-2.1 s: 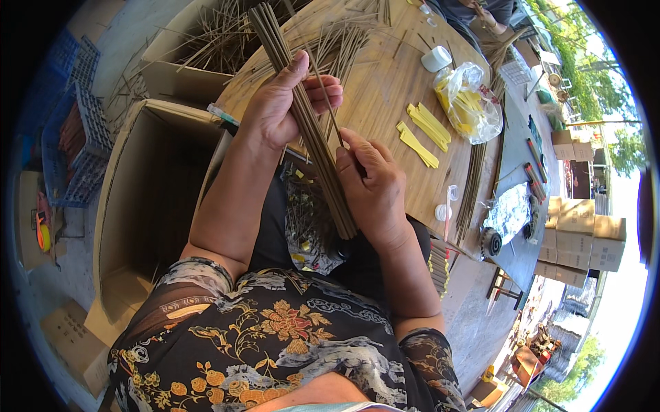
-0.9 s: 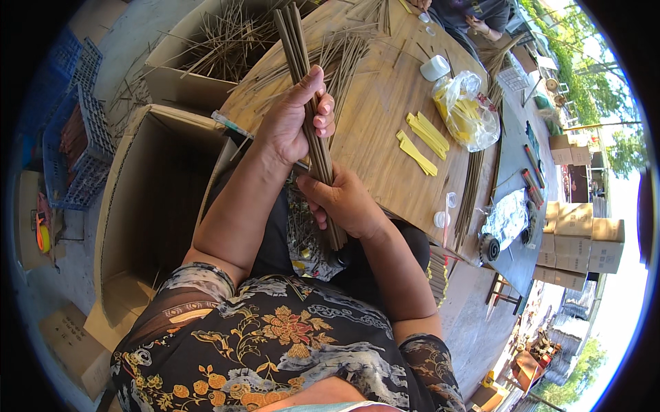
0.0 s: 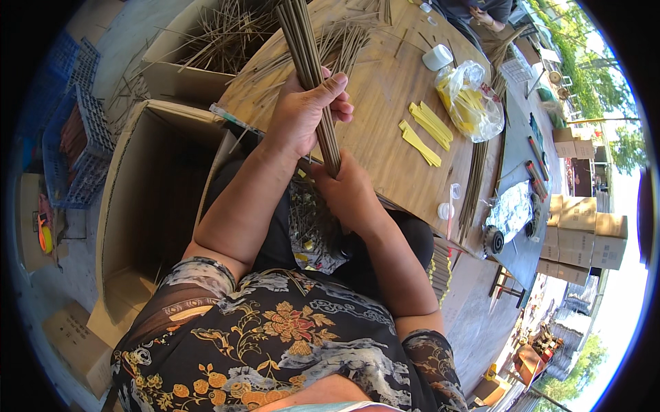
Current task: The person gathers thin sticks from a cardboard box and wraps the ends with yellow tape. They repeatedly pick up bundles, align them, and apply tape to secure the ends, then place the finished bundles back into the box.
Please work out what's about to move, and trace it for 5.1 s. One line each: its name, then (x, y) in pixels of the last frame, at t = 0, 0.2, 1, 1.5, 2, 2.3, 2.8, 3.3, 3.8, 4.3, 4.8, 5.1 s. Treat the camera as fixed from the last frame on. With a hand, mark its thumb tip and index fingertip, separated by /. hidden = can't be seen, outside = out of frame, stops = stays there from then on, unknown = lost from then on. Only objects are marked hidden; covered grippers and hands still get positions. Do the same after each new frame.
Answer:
bundle of thin brown sticks: (322, 115) (323, 117) (332, 113) (334, 128) (342, 182) (355, 219) (356, 251) (353, 274) (348, 273) (339, 274) (338, 262) (334, 243)
left hand: (335, 73)/(335, 78) (325, 65)/(337, 70) (328, 70)/(341, 67) (327, 66)/(346, 62) (371, 129)/(358, 147) (396, 166)/(373, 194) (408, 204)/(378, 235) (401, 244)/(392, 257) (389, 228)/(389, 243) (376, 217)/(376, 234) (379, 217)/(376, 230) (375, 203)/(368, 212)
right hand: (314, 168)/(328, 171) (311, 175)/(324, 178) (321, 176)/(331, 178) (329, 206)/(338, 209) (335, 234)/(349, 231) (328, 269)/(341, 254) (326, 288)/(338, 279) (326, 301)/(338, 291) (320, 303)/(333, 299) (316, 307)/(331, 304) (314, 297)/(324, 291) (313, 278)/(328, 275)

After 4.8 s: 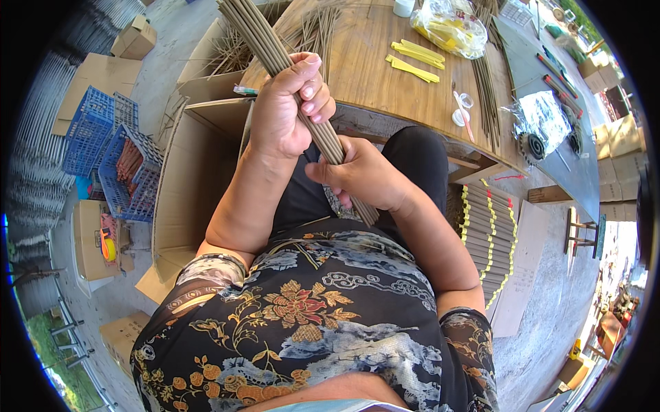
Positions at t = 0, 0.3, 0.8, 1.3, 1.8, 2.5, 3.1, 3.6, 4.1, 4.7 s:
bundle of thin brown sticks: (309, 113) (309, 109) (306, 108) (303, 105) (303, 95) (316, 78) (320, 67) (295, 56) (295, 55) (310, 58)
small bunch of thin brown sticks: hidden hidden hidden hidden hidden hidden hidden (348, 80) (373, 50) (334, 31)
left hand: (311, 57)/(314, 66) (312, 56)/(315, 68) (306, 60)/(320, 70) (300, 59)/(309, 77) (300, 47)/(300, 73) (315, 40)/(318, 58) (319, 30)/(322, 49) (267, 14)/(271, 28) (275, 20)/(279, 33) (303, 25)/(309, 38)
right hand: (310, 169)/(326, 173) (313, 161)/(332, 164) (310, 164)/(326, 170) (309, 158)/(323, 165) (313, 146)/(326, 147) (343, 107)/(350, 111) (348, 95)/(355, 97) (381, 117)/(388, 117) (390, 80)/(395, 87) (316, 97)/(326, 105)

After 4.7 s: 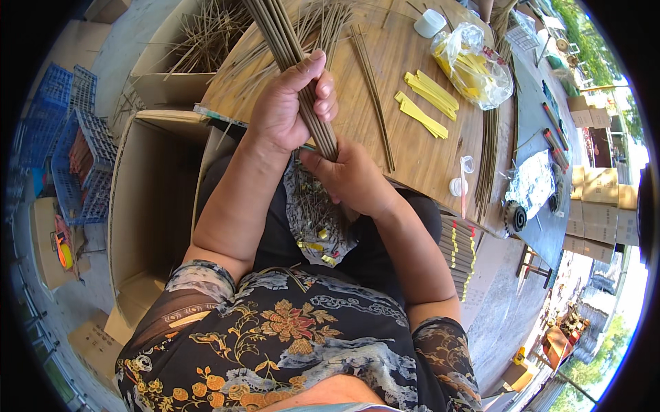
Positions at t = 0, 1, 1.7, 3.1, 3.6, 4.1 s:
bundle of thin brown sticks: (307, 103) (300, 99) (302, 99) (291, 100) (295, 103) (282, 110)
left hand: (309, 48)/(313, 73) (297, 48)/(303, 80) (301, 48)/(305, 80) (289, 47)/(289, 77) (292, 48)/(294, 72) (257, 42)/(264, 83)
right hand: (304, 160)/(316, 168) (327, 148)/(339, 144) (326, 151)/(336, 153) (316, 139)/(326, 134) (316, 147)/(332, 149) (301, 160)/(319, 151)

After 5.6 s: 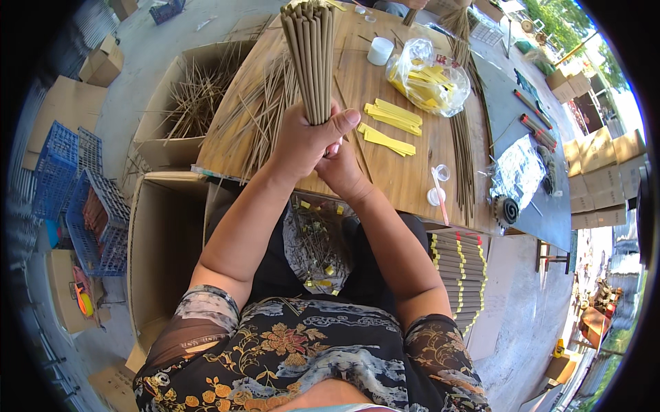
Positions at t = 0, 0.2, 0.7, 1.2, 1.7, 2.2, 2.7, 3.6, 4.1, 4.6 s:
bundle of thin brown sticks: (318, 108) (313, 102) (305, 97) (265, 126) (175, 242) (175, 274) (178, 290) (192, 268) (319, 200) (314, 233)
left hand: (357, 111)/(338, 124) (353, 107)/(337, 122) (351, 100)/(335, 120) (485, 307)/(502, 274) (446, 396)/(427, 377) outside/(442, 397) outside/(435, 402) (452, 377)/(437, 363) (274, 225)/(285, 190) (322, 200)/(321, 238)
right hand: (303, 149)/(307, 135) (301, 152)/(305, 139) (297, 155)/(303, 143) (301, 174)/(288, 174) (210, 244)/(217, 235) (208, 263)/(214, 257) (211, 269)/(216, 265) (225, 267)/(230, 263) (305, 252)/(313, 256) (337, 280)/(344, 258)

